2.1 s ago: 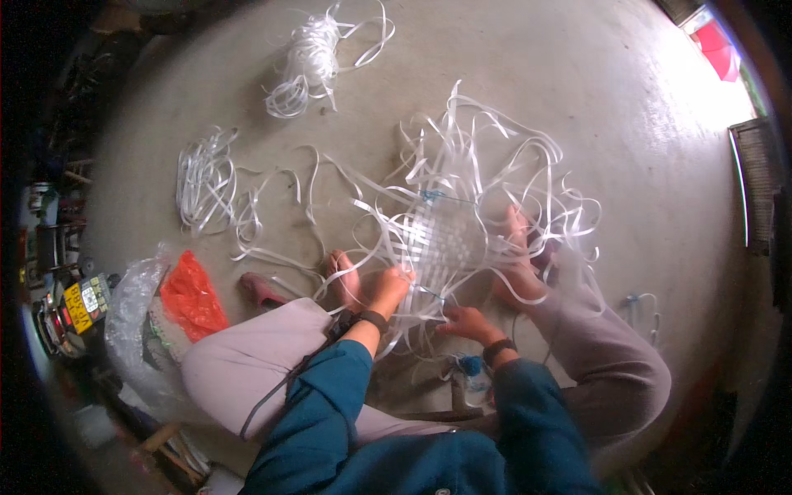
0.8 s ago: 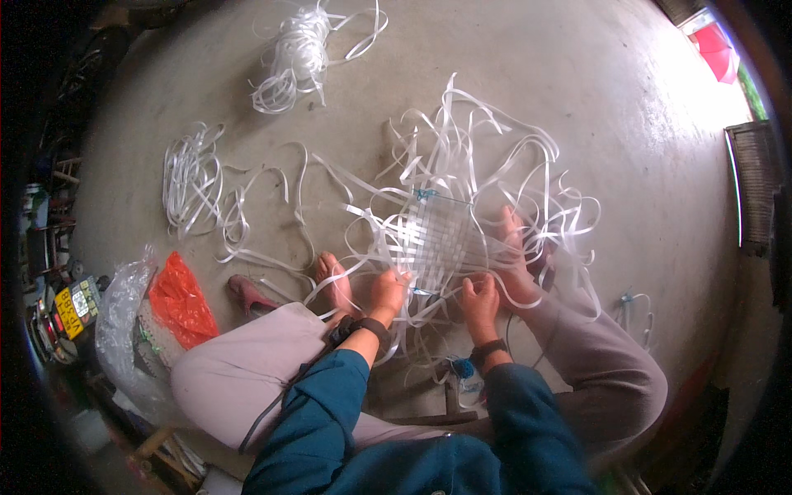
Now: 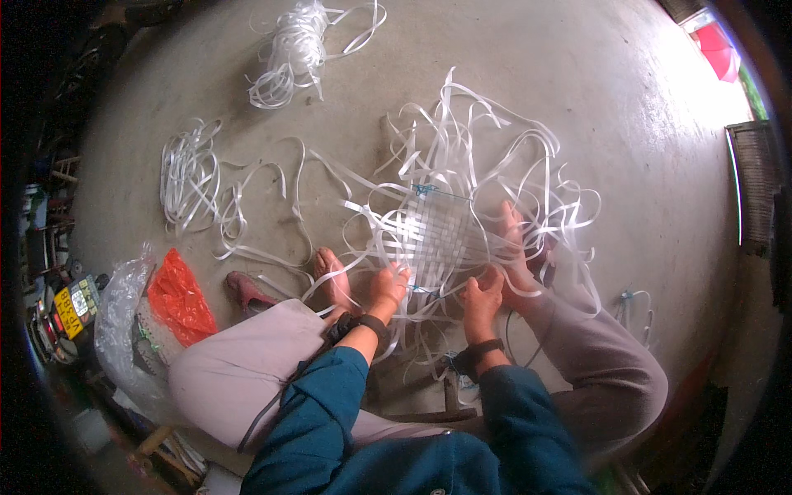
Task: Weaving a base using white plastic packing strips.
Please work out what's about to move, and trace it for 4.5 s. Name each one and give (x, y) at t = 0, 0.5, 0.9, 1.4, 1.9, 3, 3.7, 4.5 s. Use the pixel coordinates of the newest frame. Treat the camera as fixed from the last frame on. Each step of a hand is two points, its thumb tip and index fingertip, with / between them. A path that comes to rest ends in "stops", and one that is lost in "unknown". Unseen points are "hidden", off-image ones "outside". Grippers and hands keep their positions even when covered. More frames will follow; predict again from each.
right hand: (475, 282)/(491, 269) (473, 282)/(488, 269) (474, 281)/(491, 268) (475, 281)/(492, 268) (474, 281)/(482, 274) (449, 285)/(448, 286) stops

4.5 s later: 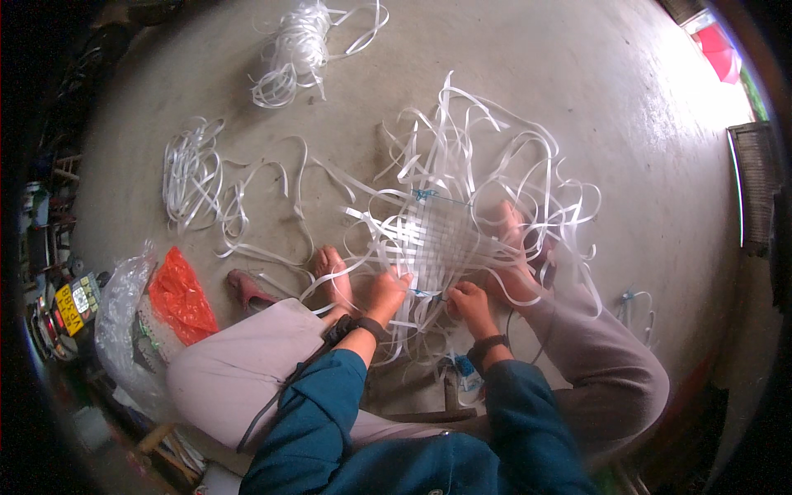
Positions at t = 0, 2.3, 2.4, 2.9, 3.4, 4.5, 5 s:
woven white strip base: (439, 244) (482, 367) (485, 361) (474, 338) (486, 309) (467, 292) (475, 292)
left hand: (411, 276)/(406, 275) (313, 284)/(326, 272) (333, 284)/(346, 276) (391, 385)/(404, 356) (555, 455)/(557, 416) outside/(551, 481) outside/(508, 450)
right hand: (453, 290)/(451, 291) (452, 274)/(448, 275) (450, 270)/(448, 272) (443, 271)/(439, 272) (442, 281)/(440, 283) (438, 283)/(437, 287) (439, 286)/(437, 290)

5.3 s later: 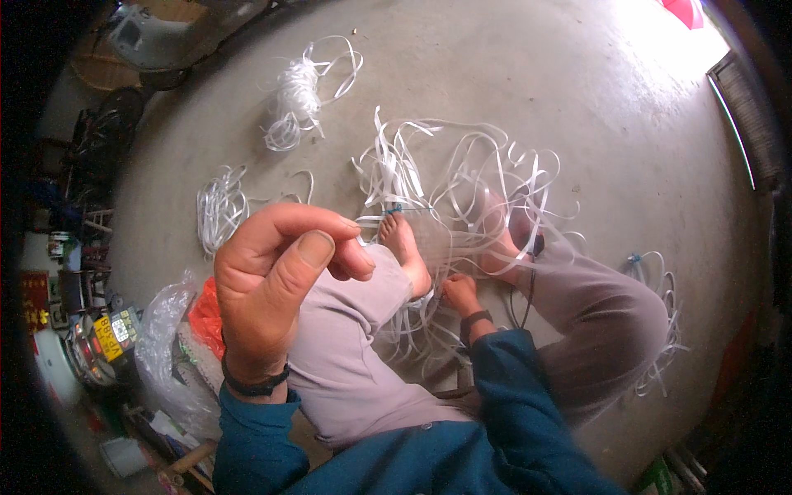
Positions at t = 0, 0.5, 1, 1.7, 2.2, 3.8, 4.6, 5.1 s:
single white packing strip: hidden hidden hidden hidden (458, 248) (538, 216) (721, 203) (749, 175)
left hand: (316, 233)/(339, 225) (328, 230)/(347, 219) (324, 225)/(347, 219) (329, 233)/(352, 225) (341, 239)/(359, 230) unknown
right hand: (446, 282)/(445, 284) (449, 275)/(447, 278) (459, 262)/(455, 267) (455, 262)/(450, 262) (463, 251)/(453, 250) (548, 213)/(537, 212) (736, 212)/(726, 191) (754, 182)/(746, 163)

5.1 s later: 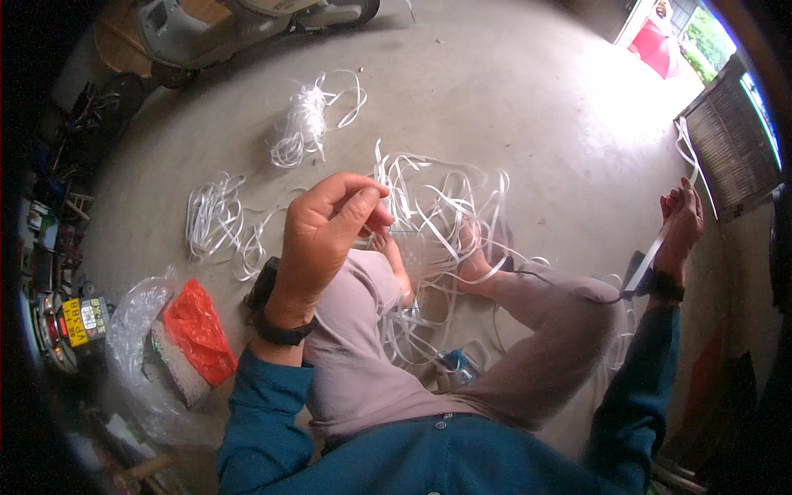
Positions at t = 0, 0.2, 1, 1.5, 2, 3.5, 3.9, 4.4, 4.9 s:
single white packing strip: (687, 186) (693, 173) (699, 138) (684, 140) (619, 107) (600, 252) (613, 297) (640, 328) (653, 255)
left hand: (370, 191)/(384, 192) (335, 213)/(347, 213) (331, 226)/(343, 225) (323, 229)/(334, 227) (265, 225)/(282, 223) (211, 276)/(231, 273) (345, 228)/(358, 231) (399, 240)/(397, 241) (415, 247)/(413, 249)
right hand: (691, 189)/(684, 178) (696, 176)/(688, 165) (703, 133)/(693, 126) (692, 138)/(680, 128) (629, 104)/(617, 101) (601, 254)/(590, 255) (614, 299)/(603, 298) (628, 339)/(621, 332) (613, 331)/(610, 327)

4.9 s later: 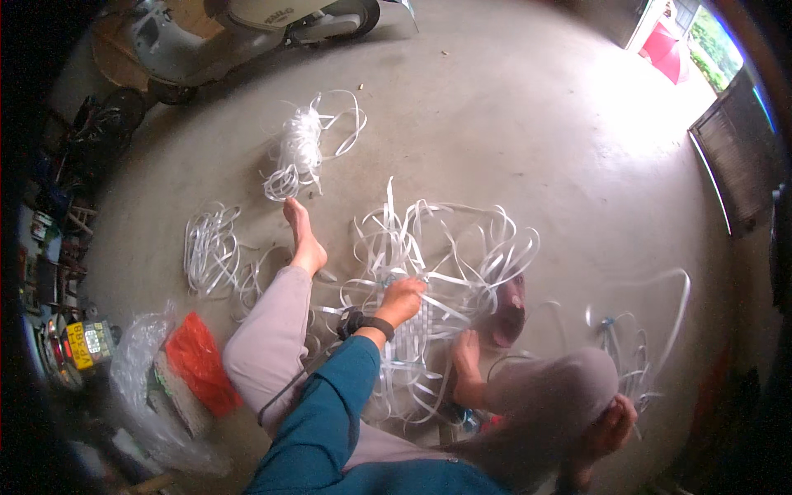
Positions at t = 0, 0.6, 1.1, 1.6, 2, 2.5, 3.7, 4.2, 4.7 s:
woven white strip base: (411, 319) (422, 324) (405, 338) (392, 355) (385, 362) (381, 366) (354, 301) (405, 206) (462, 199)
single white packing strip: (674, 328) (687, 296) (696, 299) (691, 303) (695, 289) (689, 289) (641, 399) (644, 391) (669, 365)
left hand: (420, 294)/(418, 296) (439, 299)/(440, 298) (418, 304)/(414, 306) (417, 333)/(409, 332) (401, 342)/(402, 343) (388, 360)/(392, 356) (309, 229)/(306, 229) (324, 151)/(326, 151) (384, 182)/(386, 183)

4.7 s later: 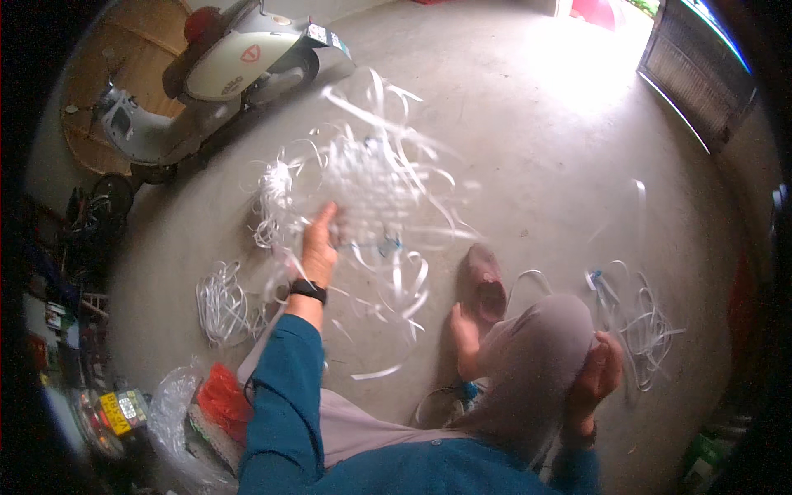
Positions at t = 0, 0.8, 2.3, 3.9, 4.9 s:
woven white strip base: (375, 198) (417, 316) (409, 297) stops
single white packing strip: (637, 285) (666, 228) (647, 248) (616, 226) (611, 230)
left hand: (334, 206)/(337, 207) (393, 328)/(397, 337) (393, 323)/(392, 317) (424, 366)/(437, 354) (435, 366)/(433, 360)
right hand: (606, 346)/(599, 338) (629, 354)/(623, 344) (634, 360)/(638, 340) (419, 299)/(422, 287) (476, 277)/(468, 276)

